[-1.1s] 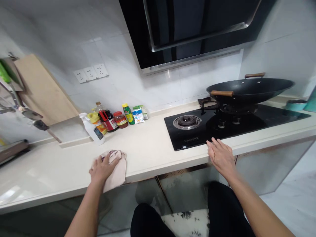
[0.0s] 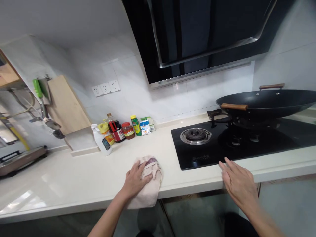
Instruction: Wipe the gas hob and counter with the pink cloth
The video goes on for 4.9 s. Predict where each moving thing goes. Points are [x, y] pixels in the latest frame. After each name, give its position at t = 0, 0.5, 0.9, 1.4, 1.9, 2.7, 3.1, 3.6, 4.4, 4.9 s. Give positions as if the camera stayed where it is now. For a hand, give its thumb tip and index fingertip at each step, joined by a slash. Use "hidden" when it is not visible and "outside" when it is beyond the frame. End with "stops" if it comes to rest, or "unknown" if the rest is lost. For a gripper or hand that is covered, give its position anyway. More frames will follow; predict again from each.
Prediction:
pink cloth: [147, 182] [144, 165] [156, 181] [150, 162] [166, 144] [174, 178] [179, 160] [183, 160] [180, 172] [163, 181]
left hand: [149, 175]/[146, 162] [147, 156]/[141, 152] [159, 181]/[158, 166] [153, 154]/[148, 148] [170, 138]/[165, 137] [180, 176]/[176, 165] [185, 150]/[177, 143] [191, 152]/[186, 144] [188, 170]/[184, 154] [163, 186]/[167, 171]

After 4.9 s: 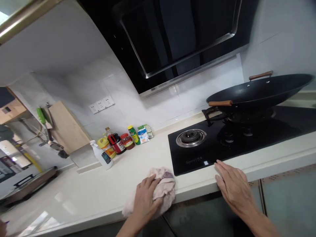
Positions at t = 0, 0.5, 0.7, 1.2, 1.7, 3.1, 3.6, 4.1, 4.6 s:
pink cloth: [157, 191] [206, 173] [221, 170] [209, 176] [151, 199] [150, 197] [118, 203] [117, 202] [129, 183]
left hand: [158, 196]/[161, 180] [229, 185]/[227, 165] [245, 177]/[241, 160] [232, 187]/[228, 170] [163, 205]/[159, 185] [154, 193]/[149, 181] [118, 199]/[117, 190] [130, 194]/[121, 186] [143, 176]/[134, 169]
right hand: [217, 177]/[214, 165] [223, 180]/[226, 160] [241, 171]/[239, 156] [230, 176]/[227, 168] [160, 192]/[158, 185] [181, 175]/[182, 167] [180, 176]/[181, 167] [180, 177]/[180, 169] [163, 155]/[167, 154]

